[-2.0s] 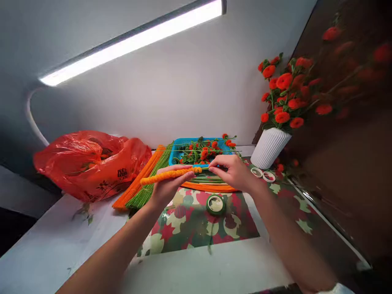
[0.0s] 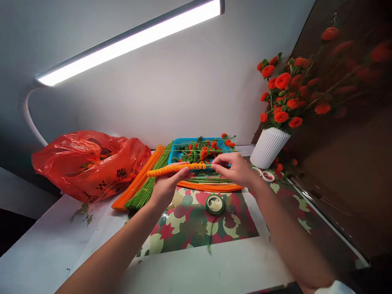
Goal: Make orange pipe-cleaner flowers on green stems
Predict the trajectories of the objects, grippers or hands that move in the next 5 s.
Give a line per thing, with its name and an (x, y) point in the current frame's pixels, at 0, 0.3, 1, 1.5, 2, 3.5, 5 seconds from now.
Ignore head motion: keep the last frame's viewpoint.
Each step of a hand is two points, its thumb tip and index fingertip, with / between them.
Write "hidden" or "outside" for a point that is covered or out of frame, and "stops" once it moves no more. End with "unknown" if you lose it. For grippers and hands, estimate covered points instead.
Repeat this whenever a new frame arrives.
orange crimped pipe cleaner: (176, 167) (176, 169) (177, 170) (176, 167) (166, 164) (180, 188) (179, 190)
green pipe-cleaner stem: (209, 166) (209, 167) (210, 167) (210, 165) (230, 232) (224, 249) (222, 252)
left hand: (188, 167)/(188, 163) (189, 168)/(187, 166) (190, 169)/(188, 168) (188, 167)/(187, 166) (160, 152)/(169, 160) (178, 185)/(185, 185) (176, 187)/(181, 191)
right hand: (212, 166)/(213, 171) (212, 167)/(212, 173) (213, 166)/(214, 172) (215, 165)/(215, 170) (189, 188)/(190, 194) (192, 211)/(196, 218) (190, 212)/(194, 223)

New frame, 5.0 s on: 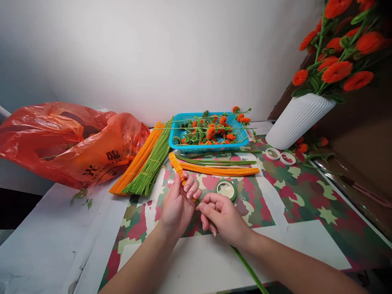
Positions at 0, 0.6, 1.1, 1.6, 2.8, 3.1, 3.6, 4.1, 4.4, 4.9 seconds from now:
green pipe-cleaner stem: (235, 250) (229, 254) (229, 250) (228, 247) (231, 250) (229, 247) (217, 233) stops
left hand: (179, 172)/(184, 178) (178, 173)/(183, 179) (178, 175)/(185, 181) (189, 176)/(197, 185) (174, 173)/(184, 181) (181, 176)/(191, 186) (180, 173)/(189, 184) (179, 173)/(189, 186) (187, 177)/(196, 192) (185, 175)/(194, 189)
right hand: (197, 203)/(200, 212) (195, 203)/(198, 212) (196, 201)/(198, 209) (197, 200)/(197, 208) (192, 208)/(197, 217) (196, 201)/(199, 211) (195, 207)/(200, 218) (194, 206)/(199, 217) (197, 203)/(202, 215) (195, 208)/(199, 220)

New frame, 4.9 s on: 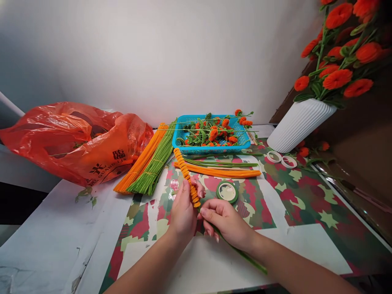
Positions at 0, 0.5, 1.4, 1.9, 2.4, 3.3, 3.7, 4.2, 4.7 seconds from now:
orange crimped pipe cleaner: (188, 177) (192, 180) (186, 179) (192, 179) (191, 181) (213, 194) (211, 194) (210, 196) (211, 199)
green pipe-cleaner stem: (217, 231) (219, 228) (210, 232) (214, 225) (219, 217) (222, 212) (221, 213) (221, 219) (222, 222)
left hand: (188, 176)/(197, 189) (196, 178)/(203, 191) (184, 178)/(194, 189) (194, 181)/(203, 192) (188, 174)/(193, 172) (215, 191)/(213, 191) (210, 191)/(211, 188) (210, 191)/(207, 194) (211, 191)/(209, 194)
right hand: (198, 207)/(201, 220) (203, 200)/(204, 212) (194, 213)/(197, 221) (200, 203)/(202, 213) (208, 203)/(212, 212) (212, 190)/(206, 198) (212, 191)/(203, 198) (210, 196)/(205, 201) (211, 197)/(216, 209)

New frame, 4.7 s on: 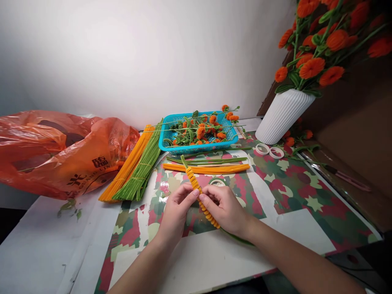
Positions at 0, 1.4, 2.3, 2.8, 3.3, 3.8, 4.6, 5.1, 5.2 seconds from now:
orange crimped pipe cleaner: (200, 198) (173, 185) (203, 199) (196, 206) (200, 202) (195, 198) (202, 204) (193, 201) (193, 201)
green pipe-cleaner stem: (211, 220) (192, 206) (203, 174) (208, 174) (216, 177) (215, 177) (220, 188) (209, 184) (210, 185)
left hand: (199, 190)/(199, 193) (168, 179)/(174, 191) (203, 205)/(211, 200) (204, 194)/(204, 188) (201, 192)/(201, 190) (200, 187)/(199, 191) (210, 199)/(210, 203) (199, 190)/(199, 187) (199, 190)/(199, 187)
right hand: (200, 197)/(205, 208) (189, 207)/(199, 217) (211, 184)/(202, 182) (204, 184)/(198, 184) (213, 177)/(211, 176) (209, 180)/(208, 180) (223, 173)/(220, 155) (220, 184)/(211, 187) (220, 185)/(211, 188)

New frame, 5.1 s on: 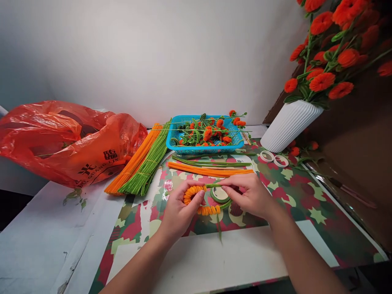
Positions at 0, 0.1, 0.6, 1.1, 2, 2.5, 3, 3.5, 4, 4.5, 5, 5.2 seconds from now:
orange crimped pipe cleaner: (197, 200) (197, 200) (200, 200) (200, 191) (200, 192) (200, 196) (200, 196) (200, 189) (200, 187) (201, 189) stops
green pipe-cleaner stem: (214, 185) (215, 186) (223, 207) (222, 200) (222, 201) (222, 203) (221, 203) (218, 201) (216, 193) (216, 196) (216, 190) (217, 191)
left hand: (204, 190)/(204, 187) (204, 190)/(204, 187) (205, 189)/(202, 177) (200, 185)/(199, 179) (200, 183)/(200, 178) (203, 188)/(205, 183) (203, 188)/(203, 183) (201, 185)/(197, 175) (197, 184)/(197, 178) (201, 185)/(201, 179) (199, 185)/(199, 178) (202, 186)/(202, 180)
right hand: (225, 186)/(215, 188) (225, 187)/(216, 189) (220, 186)/(210, 188) (221, 180)/(220, 183) (219, 180)/(219, 184) (218, 183)/(217, 188) (217, 184)/(216, 188) (217, 181)/(217, 183) (219, 180)/(215, 179) (217, 182)/(216, 182) (218, 180)/(214, 176) (219, 180)/(214, 178)

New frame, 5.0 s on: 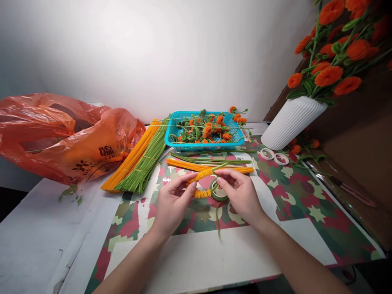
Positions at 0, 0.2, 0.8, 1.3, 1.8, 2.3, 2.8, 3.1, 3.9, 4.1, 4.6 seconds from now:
orange crimped pipe cleaner: (200, 183) (202, 185) (201, 188) (200, 187) (202, 186) (202, 186) (200, 185) (194, 189) (198, 197) (198, 218) (204, 220)
green pipe-cleaner stem: (215, 188) (216, 189) (215, 193) (213, 193) (215, 193) (216, 192) (214, 189) (208, 196) (209, 191) (206, 202) (208, 195)
left hand: (198, 182)/(198, 175) (201, 184)/(201, 177) (202, 185)/(202, 178) (198, 182)/(197, 175) (198, 185)/(203, 178) (197, 181)/(197, 173) (191, 177)/(190, 184) (189, 172)/(186, 180) (190, 179)/(193, 173) (213, 220)/(213, 216) (217, 203)/(205, 220)
right hand: (217, 177)/(213, 173) (218, 178)/(213, 176) (216, 181)/(212, 180) (212, 182)/(213, 182) (219, 182)/(213, 184) (217, 179)/(215, 181) (220, 177)/(216, 176) (212, 196)/(216, 213) (216, 191)/(223, 208) (210, 201)/(221, 216) (206, 186)/(216, 206)

